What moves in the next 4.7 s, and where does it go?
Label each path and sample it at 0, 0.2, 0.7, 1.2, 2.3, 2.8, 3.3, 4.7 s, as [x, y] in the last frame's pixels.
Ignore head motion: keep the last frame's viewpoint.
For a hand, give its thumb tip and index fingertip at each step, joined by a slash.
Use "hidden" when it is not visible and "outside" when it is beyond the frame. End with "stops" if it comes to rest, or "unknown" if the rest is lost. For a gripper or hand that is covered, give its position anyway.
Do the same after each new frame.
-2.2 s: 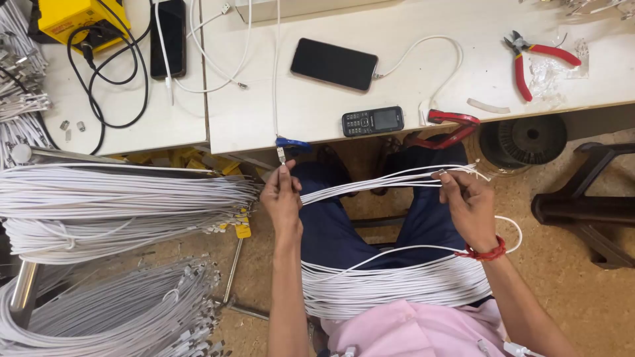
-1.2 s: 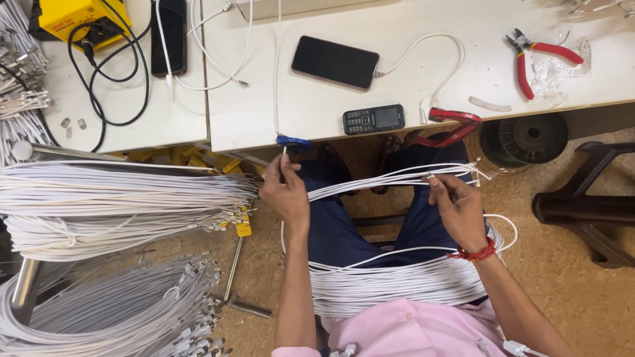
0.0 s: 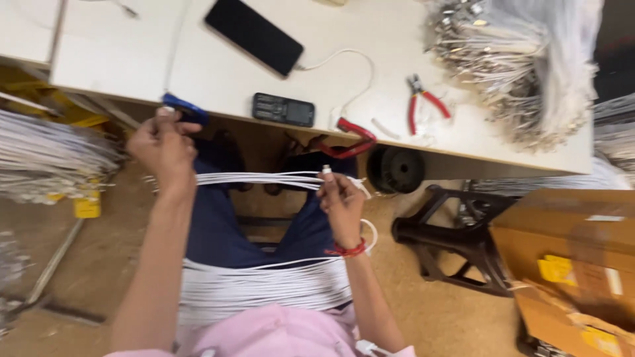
white USB cable: [273, 265] [218, 281] [312, 279] [361, 273] [361, 280] [359, 277] [361, 273] [383, 279]
left hand: [163, 107]/[179, 117] [104, 89]/[123, 107] [213, 142]/[227, 148] [260, 145]/[274, 148] [260, 148]/[279, 154] stops
right hand: [327, 176]/[318, 176] [302, 184]/[292, 183] [374, 158]/[365, 163] [419, 140]/[412, 150] [418, 143]/[407, 152] [418, 142]/[403, 154] [416, 142]/[401, 154] [523, 334]/[528, 320]

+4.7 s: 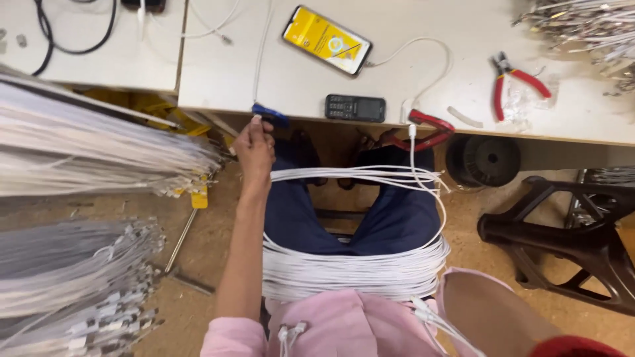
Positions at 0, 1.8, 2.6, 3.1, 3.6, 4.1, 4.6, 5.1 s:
white USB cable: [367, 261] [360, 248] [341, 250] [337, 254] [342, 250] [365, 170] [347, 169] hidden
left hand: [256, 119]/[271, 132] [252, 114]/[267, 126] [250, 116]/[266, 128] [248, 117]/[265, 126] [249, 121]/[265, 134] [47, 237]/[74, 217] [196, 220]/[202, 222] [241, 199]/[249, 192]

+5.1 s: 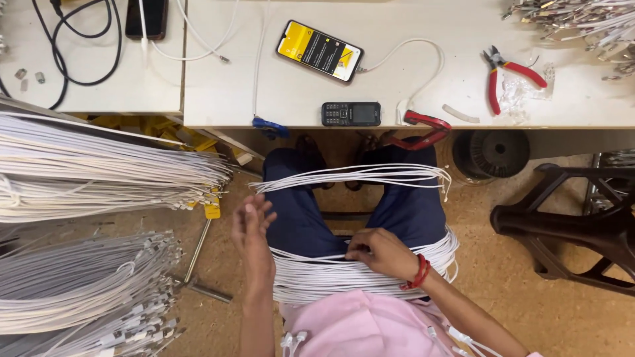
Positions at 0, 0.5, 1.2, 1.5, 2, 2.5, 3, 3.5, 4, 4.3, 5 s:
white USB cable: [347, 257] [347, 241] [381, 240] [393, 249] [350, 251] stops
left hand: [250, 207]/[257, 201] [240, 242]/[251, 243] [158, 215]/[176, 205] [203, 175]/[216, 171] [253, 144]/[263, 138] [260, 132]/[271, 130] [260, 129]/[271, 129] [260, 129]/[272, 130] stops
right hand: [349, 257]/[352, 254] [419, 238]/[411, 226] [581, 229]/[574, 221] unknown

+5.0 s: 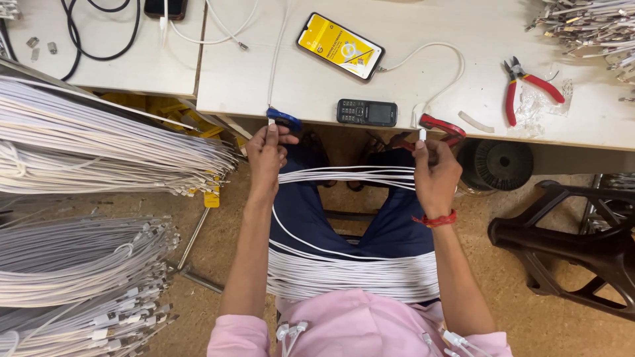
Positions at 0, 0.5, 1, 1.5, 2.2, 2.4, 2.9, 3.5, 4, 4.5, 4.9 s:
white USB cable: [352, 257] [352, 256] [353, 256] [352, 255] [353, 256] [354, 257] [381, 257] [361, 152] [356, 160] stops
left hand: [274, 125]/[287, 131] [274, 125]/[287, 134] [272, 124]/[286, 138] [272, 125]/[285, 140] [272, 125]/[285, 139] [273, 125]/[285, 140] [196, 160]/[215, 162] [203, 223]/[211, 224] [251, 190]/[237, 185] [330, 251]/[354, 260] [238, 246]/[255, 248]
right hand: [420, 141]/[423, 145] [420, 145]/[428, 145] [419, 145]/[426, 149] [419, 145]/[427, 151] [419, 145]/[428, 153] [419, 146]/[428, 157] [600, 169]/[589, 165] [513, 215]/[498, 217] [354, 265]/[355, 263] [369, 249]/[372, 244] [433, 249]/[450, 252]

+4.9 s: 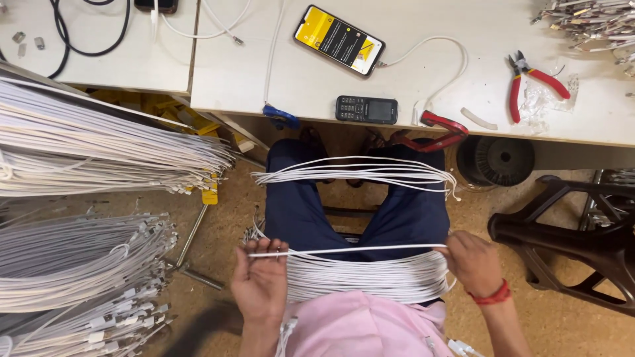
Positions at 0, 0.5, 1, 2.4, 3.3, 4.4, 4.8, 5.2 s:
white USB cable: [352, 249] [382, 279] [357, 242] [353, 251] stops
left hand: [235, 247]/[252, 249] [169, 259]/[187, 248] [101, 259]/[136, 233] [272, 121]/[287, 128] [268, 114]/[282, 124] [269, 125]/[264, 132] [265, 132]/[267, 144] [266, 132]/[266, 145]
right hand: [433, 247]/[451, 250] [564, 271]/[572, 271] [560, 228]/[557, 219] [430, 161]/[416, 162] [426, 132]/[413, 143] [420, 139]/[429, 140] [419, 140]/[428, 145] [419, 141]/[430, 145]

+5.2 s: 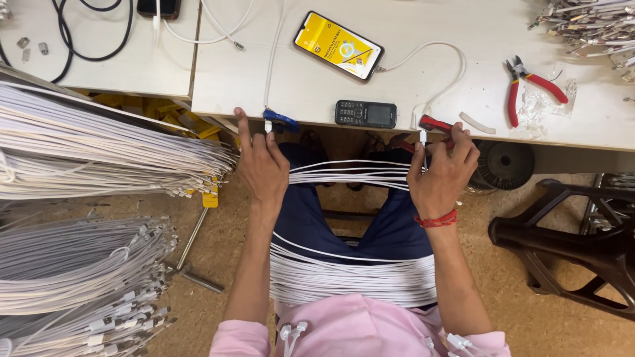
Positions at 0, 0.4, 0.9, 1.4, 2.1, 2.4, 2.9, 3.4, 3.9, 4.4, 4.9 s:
white USB cable: [352, 259] [353, 259] [353, 259] [354, 256] [395, 239] [373, 164] [364, 173] hidden hidden hidden hidden
white USB cable: hidden hidden hidden hidden hidden hidden hidden [351, 262] [347, 259] [350, 259] [367, 244]
left hand: [268, 135]/[267, 148] [269, 135]/[268, 147] [268, 134]/[269, 146] [270, 136]/[273, 147] [157, 190]/[176, 185] [135, 237]/[155, 218] [227, 207]/[227, 203] [291, 226]/[314, 247] [274, 246]/[287, 247] [175, 256]/[191, 251] [152, 201]/[174, 192]
right hand: [420, 146]/[430, 150] [421, 147]/[430, 154] [423, 149]/[432, 153] [423, 158]/[429, 157] outside/[633, 212] [576, 218]/[562, 217] [394, 256]/[394, 248] [367, 264]/[369, 263] [377, 263]/[387, 258] [520, 232]/[517, 241] [583, 256]/[577, 248]

